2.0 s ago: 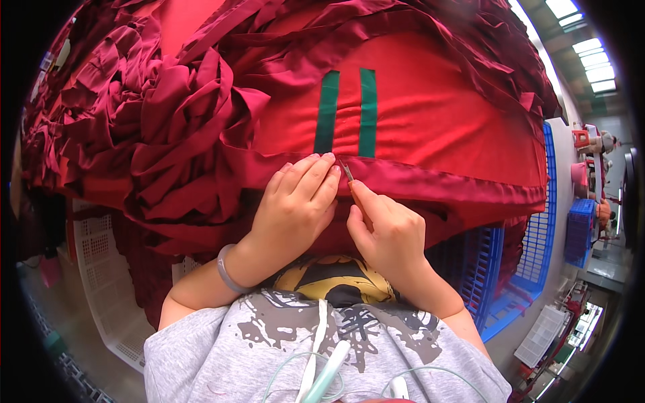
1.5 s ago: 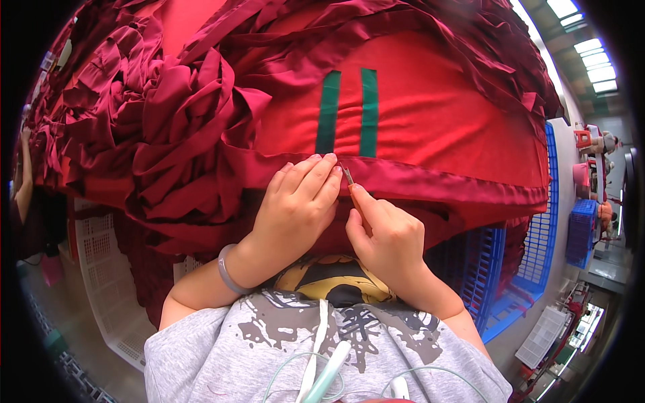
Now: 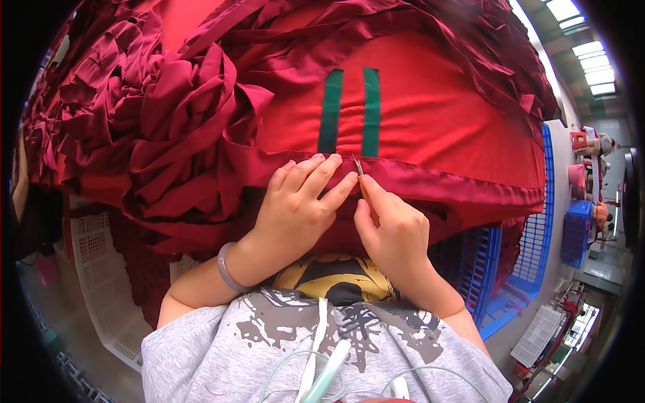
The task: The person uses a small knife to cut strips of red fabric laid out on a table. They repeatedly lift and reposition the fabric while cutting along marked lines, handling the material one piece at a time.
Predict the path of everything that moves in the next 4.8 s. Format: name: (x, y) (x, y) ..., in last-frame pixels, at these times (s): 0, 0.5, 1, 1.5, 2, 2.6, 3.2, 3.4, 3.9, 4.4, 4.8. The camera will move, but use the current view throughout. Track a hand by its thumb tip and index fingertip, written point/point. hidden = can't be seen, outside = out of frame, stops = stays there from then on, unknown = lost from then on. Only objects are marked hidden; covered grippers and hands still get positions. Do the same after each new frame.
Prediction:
small wooden-handled seam ripper knife: (363, 181) (409, 165) (382, 200) (471, 188) (456, 206) (411, 216) (516, 204) (530, 202) (550, 199) (530, 188) (529, 177)
dark red satin fabric strip: (345, 172) (343, 173) (336, 199) (203, 204) hidden hidden hidden hidden hidden hidden hidden
dark red satin fabric strip: (309, 64) (309, 64) (309, 64) (309, 64) (309, 44) (331, 263) (336, 187) (330, 170) (320, 174) (342, 174) (354, 177)
left hand: (326, 202)/(351, 174) (326, 204)/(347, 173) (319, 199)/(334, 178) (92, 165)/(84, 166) (337, 48)/(328, 46) (306, 294)/(301, 272) (219, 168)/(215, 165) (261, 163)/(231, 174) (257, 162)/(228, 162) (314, 211)/(332, 164) (314, 219)/(332, 174)
right hand: (361, 205)/(365, 178) (394, 176)/(399, 153) (353, 204)/(352, 203) (446, 185)/(422, 186) (432, 205)/(415, 205) (383, 220)/(372, 170) (557, 213)/(559, 204) (551, 194)/(552, 191) (543, 183)/(546, 186) (525, 186)/(524, 190) (521, 169)/(527, 175)

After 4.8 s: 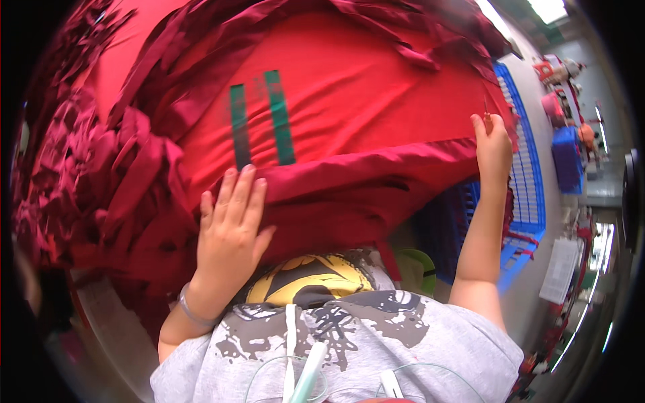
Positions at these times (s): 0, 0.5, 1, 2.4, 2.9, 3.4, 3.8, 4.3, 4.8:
small wooden-handled seam ripper knife: (488, 119) (296, 188) (299, 189) (295, 178) (295, 189) (298, 192) (305, 174) (273, 174) (423, 136)
dark red satin fabric strip: (287, 179) (281, 182) (282, 182) (282, 184) (279, 184) (278, 185) (278, 182) (277, 185) (166, 222)
left hand: (265, 229)/(263, 183) (276, 220)/(280, 182) (278, 216)/(283, 182) (271, 216)/(272, 181) (273, 217)/(276, 184) (271, 218)/(279, 186) (271, 217)/(282, 186) (270, 216)/(278, 186) (66, 242)/(61, 230)
right hand: (476, 114)/(486, 118) (317, 216)/(299, 182) (311, 219)/(301, 188) (303, 200)/(298, 168) (305, 209)/(296, 185) (306, 212)/(299, 185) (304, 188)/(307, 156) (285, 166)/(280, 159) (397, 128)/(394, 133)

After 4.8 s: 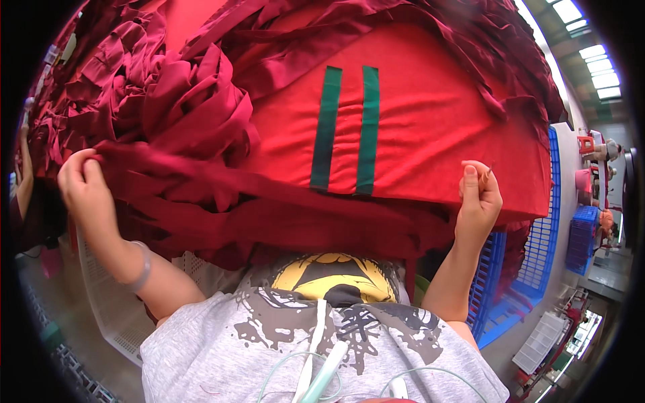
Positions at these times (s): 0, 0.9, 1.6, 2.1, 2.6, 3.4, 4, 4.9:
small wooden-handled seam ripper knife: (484, 178) (459, 211) (384, 201) (512, 207) (548, 209) (505, 162) (360, 186) (348, 182)
dark red satin fabric strip: hidden (335, 36) (282, 205) (347, 175) (348, 172) (349, 178) stops
left hand: (89, 163)/(87, 149) (324, 45)/(319, 41) (262, 237)/(266, 212) (214, 169)/(182, 180) (242, 150)/(235, 144) (319, 203)/(330, 171) (333, 212)/(348, 180) (326, 210)/(336, 177)
right hand: (465, 164)/(460, 167) (442, 202)/(442, 209) (376, 193)/(336, 194) (573, 176)/(568, 166) (551, 195)/(553, 197) (497, 179)/(508, 158) (361, 220)/(361, 191) (353, 214)/(348, 186)

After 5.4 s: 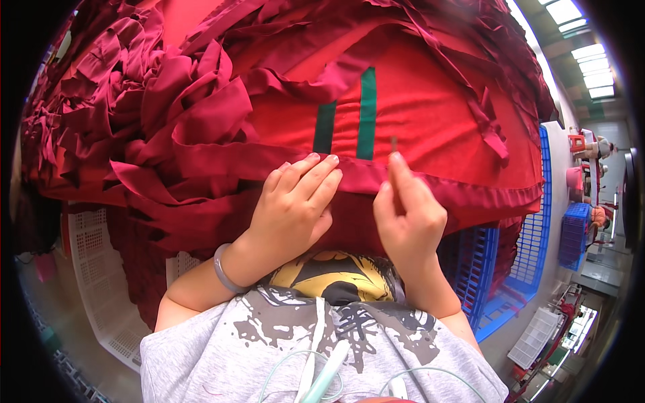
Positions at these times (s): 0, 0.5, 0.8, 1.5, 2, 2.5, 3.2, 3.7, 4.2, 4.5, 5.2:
small wooden-handled seam ripper knife: (394, 169) (360, 183) (381, 175) (359, 179) (346, 169) (348, 163) hidden hidden (519, 177) (535, 196) (550, 217)
dark red satin fabric strip: (345, 174) (345, 175) (347, 175) (346, 175) (344, 178) (348, 177) (165, 181) (165, 181) hidden hidden hidden
dark red satin fabric strip: (330, 83) (330, 83) (330, 83) (330, 83) (330, 83) (330, 83) (330, 83) (365, 189) (339, 207) (332, 182) (337, 177)
left hand: (322, 206)/(339, 175) (321, 205)/(344, 179) (323, 206)/(345, 180) (322, 205)/(345, 179) (322, 207)/(346, 180) (317, 202)/(340, 178) (299, 66)/(293, 32) (345, 217)/(354, 193) (288, 224)/(288, 197) (252, 201)/(236, 191) (250, 146)/(229, 147)
right hand: (380, 189)/(387, 158) (363, 213)/(363, 186) (371, 198)/(374, 166) (364, 208)/(363, 179) (363, 169)/(362, 161) (361, 159)/(363, 148) (460, 182)/(464, 206) (420, 221)/(425, 243) (535, 163)/(525, 162) (563, 177)/(560, 171) (538, 205)/(543, 205)

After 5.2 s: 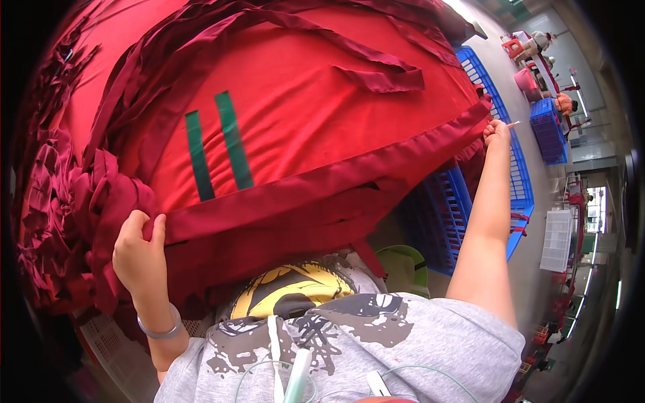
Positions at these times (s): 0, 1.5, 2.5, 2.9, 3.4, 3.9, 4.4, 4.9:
small wooden-handled seam ripper knife: (506, 126) hidden (275, 182) (257, 198) (257, 197) (273, 172) (241, 198) (260, 176)
dark red satin fabric strip: (257, 199) (256, 223) (240, 194) stops
left hand: (161, 217)/(148, 225) (253, 251)/(244, 230) (227, 236)/(229, 210) (248, 233)/(236, 199) (256, 232)/(242, 195) (257, 233)/(241, 194) (249, 232)/(230, 200) (248, 233)/(234, 200)
right hand: (487, 121)/(493, 117) (474, 114)/(477, 117) (303, 200)/(286, 165) (276, 222)/(259, 193) (272, 221)/(256, 196) (268, 196)/(259, 167) (260, 224)/(243, 200) (268, 199)/(254, 171)

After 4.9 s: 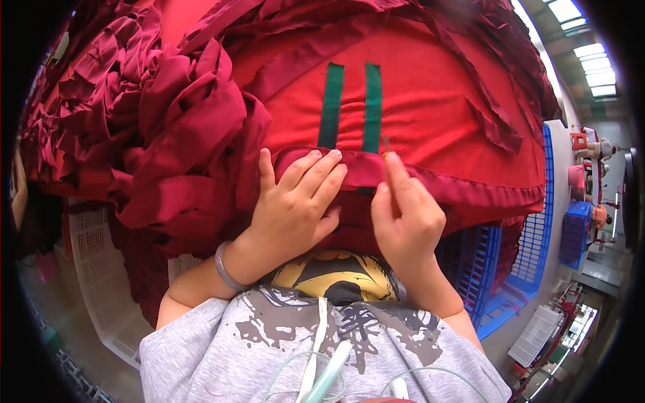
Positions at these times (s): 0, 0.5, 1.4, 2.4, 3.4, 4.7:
small wooden-handled seam ripper knife: (389, 163) (368, 175) (462, 175) (471, 198) hidden (368, 182)
dark red satin fabric strip: (350, 169) (350, 169) (187, 206) hidden hidden hidden
dark red satin fabric strip: (303, 58) (303, 58) (303, 58) (363, 258) (343, 167) (350, 172)
left hand: (334, 207)/(342, 170) (335, 203)/(348, 176) (70, 182)/(64, 163) (311, 299)/(339, 270) (236, 136)/(225, 134) (347, 215)/(353, 171)
right hand: (382, 187)/(388, 156) (371, 205)/(372, 174) (439, 176)/(446, 178) (488, 182)/(455, 144) (547, 196)/(543, 204) (367, 207)/(374, 180)

